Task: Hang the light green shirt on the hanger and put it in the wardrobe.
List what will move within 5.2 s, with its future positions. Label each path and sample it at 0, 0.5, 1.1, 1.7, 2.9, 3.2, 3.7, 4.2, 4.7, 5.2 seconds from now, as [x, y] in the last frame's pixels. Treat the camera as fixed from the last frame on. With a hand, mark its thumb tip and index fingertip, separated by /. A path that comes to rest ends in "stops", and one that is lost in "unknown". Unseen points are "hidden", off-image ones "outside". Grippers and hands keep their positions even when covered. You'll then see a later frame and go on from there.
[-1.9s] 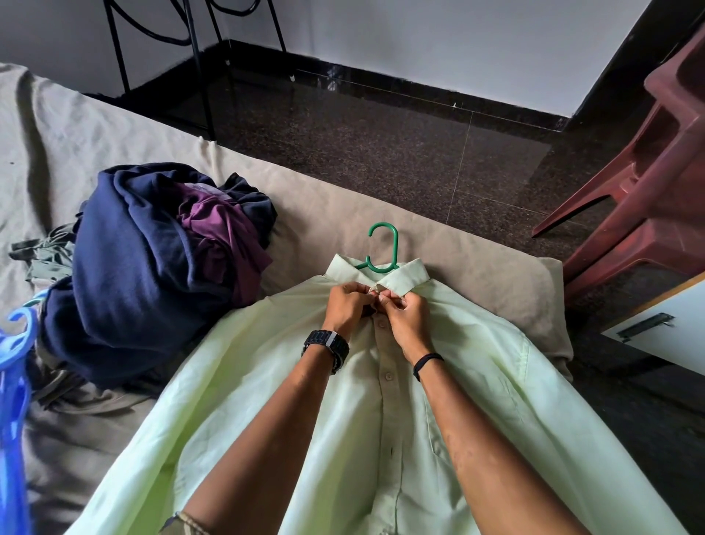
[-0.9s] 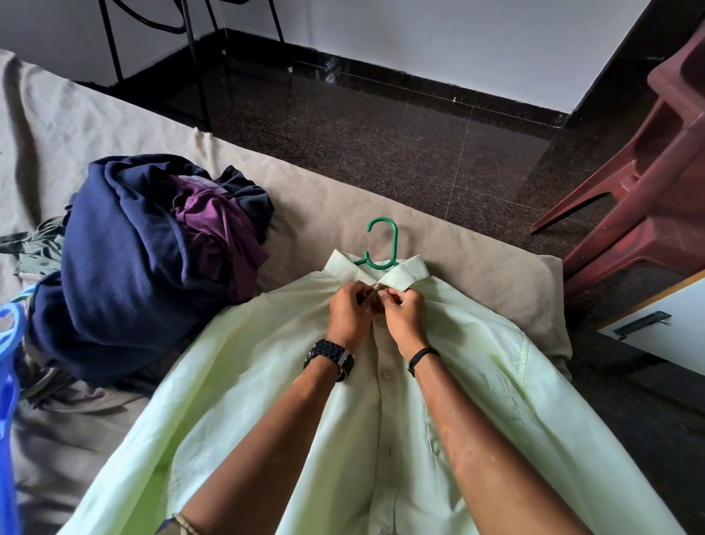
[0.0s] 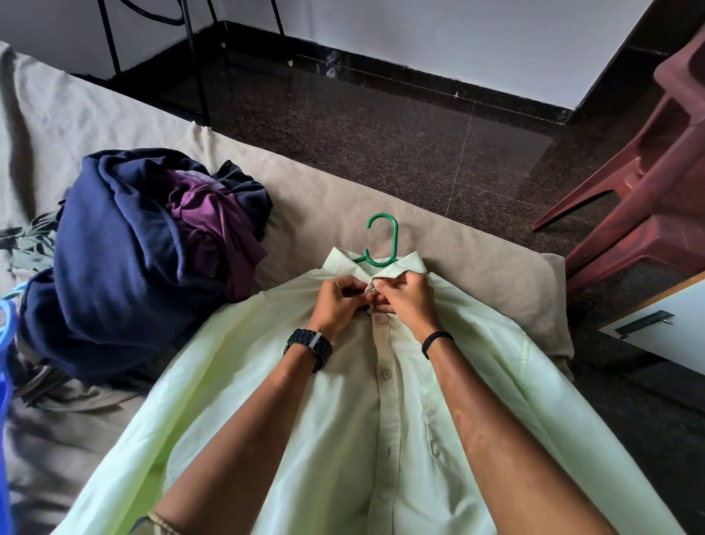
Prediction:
light green shirt: [380, 415] [379, 416] [379, 414] [379, 381] hidden hidden hidden hidden hidden hidden
left hand: [370, 299]/[371, 295] [368, 297]/[364, 294] [364, 288]/[364, 291] [364, 255]/[355, 252] unknown
right hand: [374, 284]/[379, 289] [373, 280]/[381, 283] [378, 295]/[387, 290] [387, 250]/[396, 241] unknown

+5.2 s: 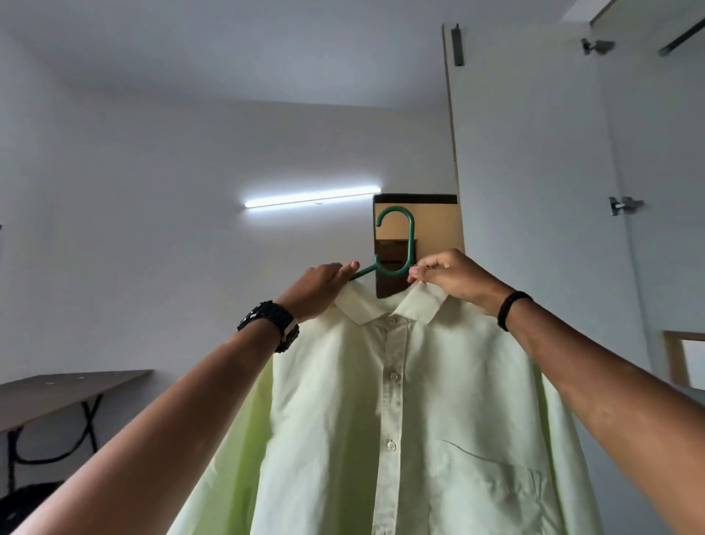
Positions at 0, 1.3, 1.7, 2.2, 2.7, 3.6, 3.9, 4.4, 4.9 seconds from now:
light green shirt: [397, 425] [658, 171] outside outside outside outside outside outside outside
green plastic hanger: [393, 270] [652, 77] outside outside outside outside outside outside outside
left hand: [355, 262]/[341, 291] [620, 85]/[604, 97] outside outside outside outside outside outside outside
right hand: [410, 268]/[407, 283] outside/[700, 73] outside outside outside outside outside outside outside

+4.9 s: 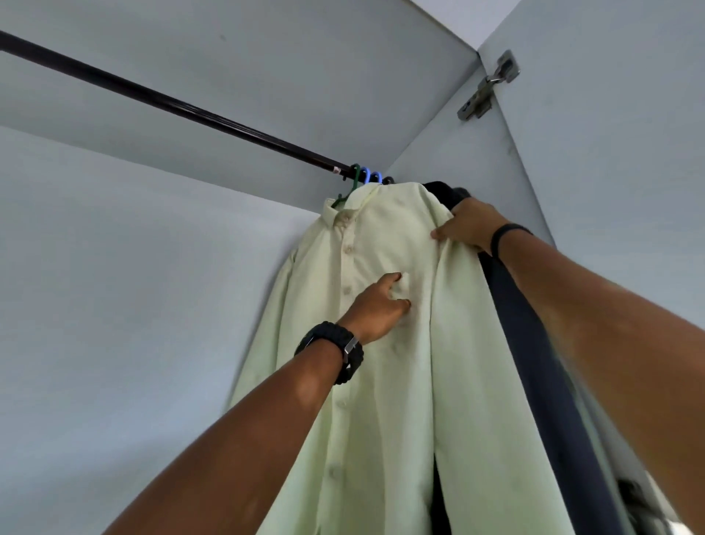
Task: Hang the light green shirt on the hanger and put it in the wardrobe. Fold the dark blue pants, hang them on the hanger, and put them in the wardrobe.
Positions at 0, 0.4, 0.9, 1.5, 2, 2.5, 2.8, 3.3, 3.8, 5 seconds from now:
light green shirt: [386, 370] [374, 416] outside hidden hidden hidden hidden hidden hidden hidden
left hand: [409, 296]/[401, 269] [418, 390]/[409, 350] unknown
right hand: [433, 235]/[450, 225] [458, 357]/[470, 338] outside unknown

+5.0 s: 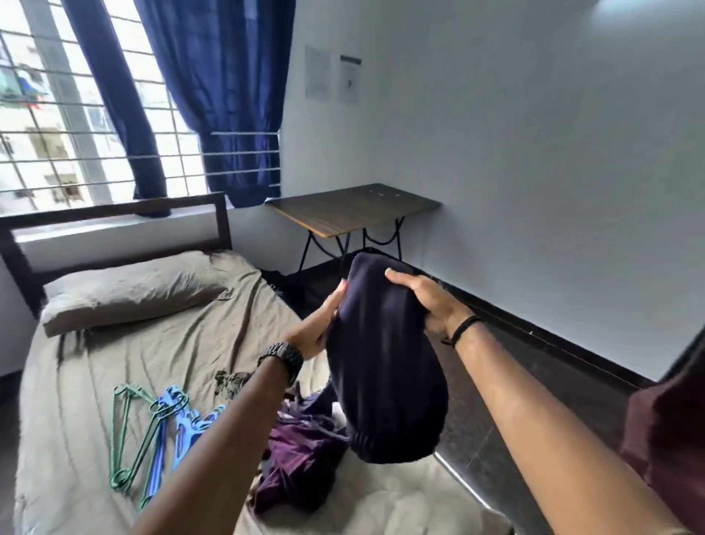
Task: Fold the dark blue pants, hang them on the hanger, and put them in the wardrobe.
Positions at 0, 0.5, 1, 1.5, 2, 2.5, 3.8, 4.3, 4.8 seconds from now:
dark blue pants: [386, 359] [406, 315] [448, 277] [476, 282] [462, 291] [454, 277] [478, 237] [502, 210] [518, 196]
left hand: [342, 282]/[368, 330] [383, 247]/[398, 252] [418, 159]/[436, 161] [566, 142]/[507, 164] [482, 196]/[479, 161] [411, 150]/[416, 129] [538, 50]/[554, 56] outside outside
right hand: [384, 275]/[374, 285] [437, 263]/[431, 288] [577, 85]/[532, 134] [547, 151]/[552, 155] [552, 172]/[546, 177] [589, 127]/[557, 118] [589, 15]/[587, 19] outside [575, 9]/outside

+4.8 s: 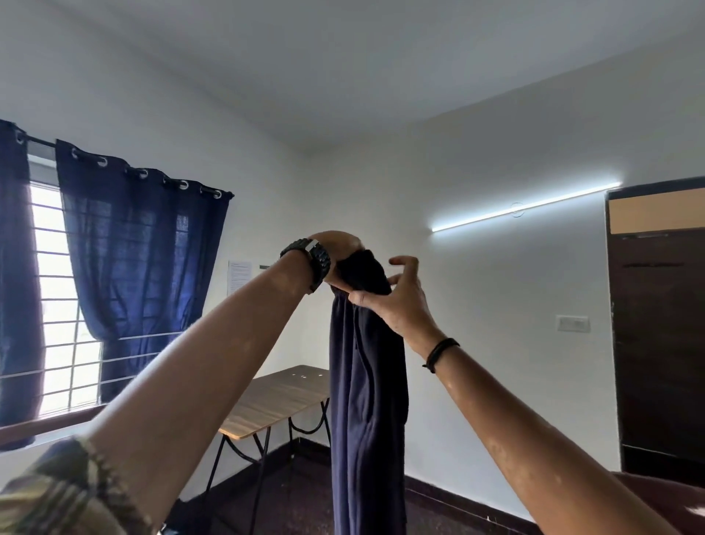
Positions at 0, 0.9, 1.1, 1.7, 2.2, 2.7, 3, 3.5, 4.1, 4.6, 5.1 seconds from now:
dark blue pants: [369, 397] [378, 465] outside outside outside outside outside outside outside outside outside
left hand: [361, 271]/[368, 266] [334, 315]/[334, 294] [229, 442]/[242, 405] outside unknown
right hand: [350, 295]/[385, 264] [366, 351]/[355, 349] [274, 465]/[265, 454] outside unknown

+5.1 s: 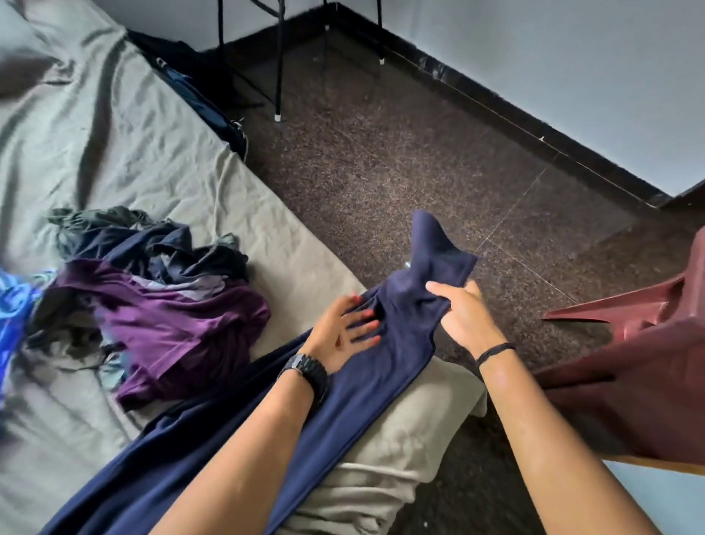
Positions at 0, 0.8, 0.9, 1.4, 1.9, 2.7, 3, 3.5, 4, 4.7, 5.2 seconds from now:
dark blue pants: [286, 403] [199, 496] [212, 491] [201, 492] [201, 492] [201, 492] [201, 492] [201, 492] [201, 492] [201, 492] outside
blue plastic hanger: outside outside outside outside outside [3, 344] [62, 336] [102, 313] [134, 332] [331, 388] [287, 401]
green plastic hanger: outside outside outside outside outside outside [34, 361] outside outside stops
left hand: [359, 299]/[369, 305] outside outside outside outside outside outside outside [95, 444]/[102, 423] [285, 408]/[298, 382] [283, 411]/[289, 401]
right hand: [428, 287]/[436, 275] outside outside [36, 526]/[22, 523] outside [18, 364]/[20, 358] [66, 359]/[68, 341] [102, 338]/[103, 315] [146, 360]/[135, 364] [349, 421]/[347, 428] [299, 451]/[300, 453]

